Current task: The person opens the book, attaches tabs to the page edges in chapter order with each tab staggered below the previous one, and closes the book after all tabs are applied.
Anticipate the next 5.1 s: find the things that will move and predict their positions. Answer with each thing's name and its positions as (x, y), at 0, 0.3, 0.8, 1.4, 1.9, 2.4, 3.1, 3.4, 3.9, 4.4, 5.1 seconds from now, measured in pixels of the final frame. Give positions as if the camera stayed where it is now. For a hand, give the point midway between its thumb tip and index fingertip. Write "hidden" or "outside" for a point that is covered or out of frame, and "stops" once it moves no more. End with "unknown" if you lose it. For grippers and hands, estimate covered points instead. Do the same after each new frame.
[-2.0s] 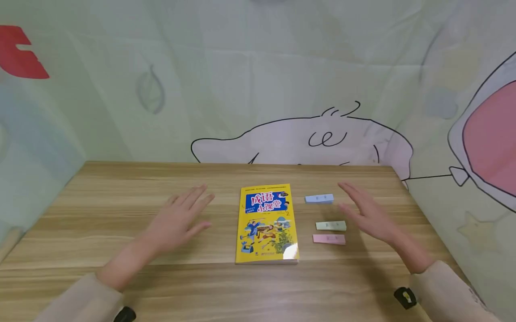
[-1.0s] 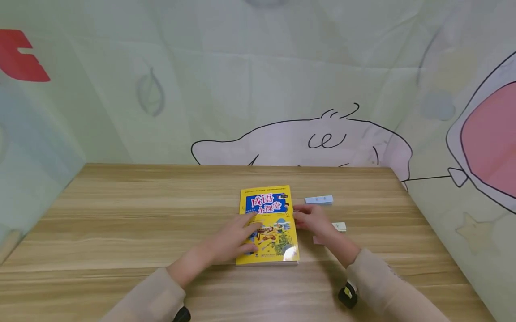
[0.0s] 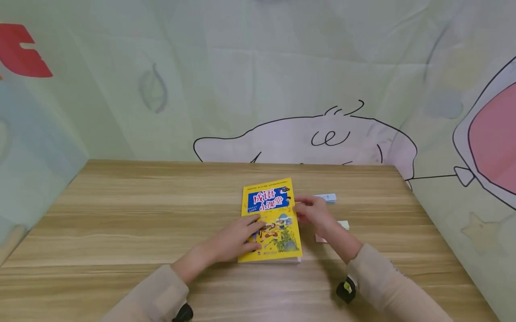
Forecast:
yellow paperback book: (269, 221) (269, 221) (269, 221) (268, 222) (267, 223) (254, 220) (246, 221) stops
left hand: (256, 233) (255, 226) (256, 211) (257, 201) (235, 201) (206, 206) (184, 221) (182, 228) (200, 229) (209, 237) (209, 236)
right hand: (283, 201) (280, 196) (265, 183) (249, 180) (236, 193) (225, 223) (225, 238) (224, 241) (224, 242) (233, 235) (277, 197)

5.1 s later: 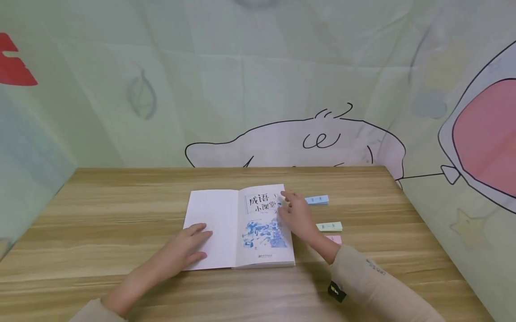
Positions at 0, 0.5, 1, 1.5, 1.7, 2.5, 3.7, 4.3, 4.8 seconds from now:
left hand: (201, 241) (200, 242) (200, 243) (201, 243) (201, 242) (197, 236) (180, 211) (179, 219) (203, 222)
right hand: (270, 200) (275, 205) (275, 201) (268, 193) (263, 189) (235, 187) (210, 234) (211, 242) (212, 244)

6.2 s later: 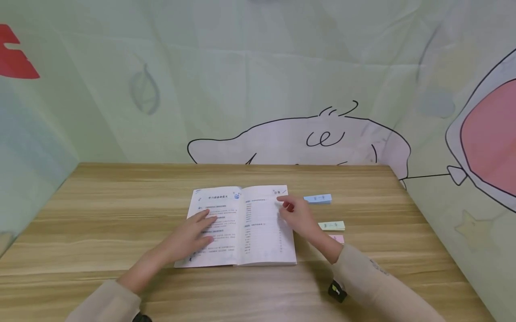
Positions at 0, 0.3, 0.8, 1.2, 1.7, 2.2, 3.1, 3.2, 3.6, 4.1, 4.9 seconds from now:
right hand: (268, 204) (278, 204) (277, 202) (276, 197) (266, 183) (249, 191) (223, 226) (222, 228) (221, 235) (222, 240) (223, 244)

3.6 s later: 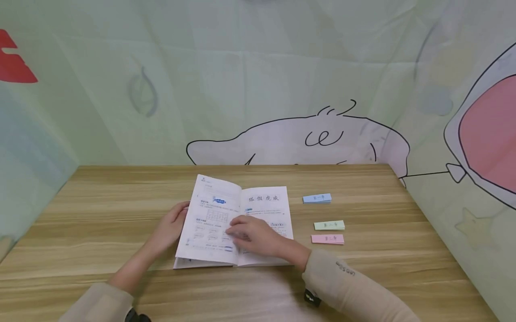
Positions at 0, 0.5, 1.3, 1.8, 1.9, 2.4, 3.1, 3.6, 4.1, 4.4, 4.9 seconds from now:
left hand: (182, 204) (181, 201) (228, 212) (232, 210) (232, 209) (233, 207) (235, 204) (254, 190) (274, 187) (283, 188) (294, 194)
right hand: (221, 235) (221, 241) (223, 244) (222, 258) (223, 260) (221, 267) (223, 264) (240, 241) (281, 206) (298, 195) (307, 197)

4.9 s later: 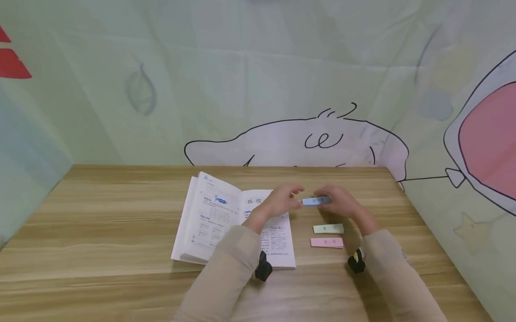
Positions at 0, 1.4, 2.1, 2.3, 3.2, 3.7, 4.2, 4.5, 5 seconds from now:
blue sticky tab pad: (315, 200) (303, 198) (289, 213) (287, 217) (275, 238) (270, 248) (268, 256) (267, 257) (266, 268)
left hand: (293, 196) (287, 200) (274, 216) (271, 220) (258, 241) (254, 251) (251, 258) (251, 259) (251, 269)
right hand: (306, 200) (293, 201) (279, 214) (277, 218) (265, 238) (263, 248) (263, 253) (265, 256) (265, 264)

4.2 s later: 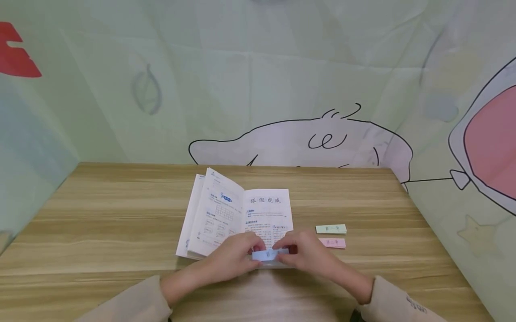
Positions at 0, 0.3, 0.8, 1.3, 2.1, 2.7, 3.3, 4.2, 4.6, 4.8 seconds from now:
blue sticky tab pad: (270, 255) (269, 256) (269, 267) (267, 278) stops
single blue labeled tab: hidden hidden hidden (268, 273) (276, 254) (285, 223) (286, 208) (292, 205) stops
left hand: (254, 257) (254, 258) (253, 268) (250, 276) (249, 269) (232, 228) (252, 198) (275, 210) stops
right hand: (265, 253) (268, 255) (267, 263) (267, 270) (278, 248) (285, 221) (287, 205) (292, 200) stops

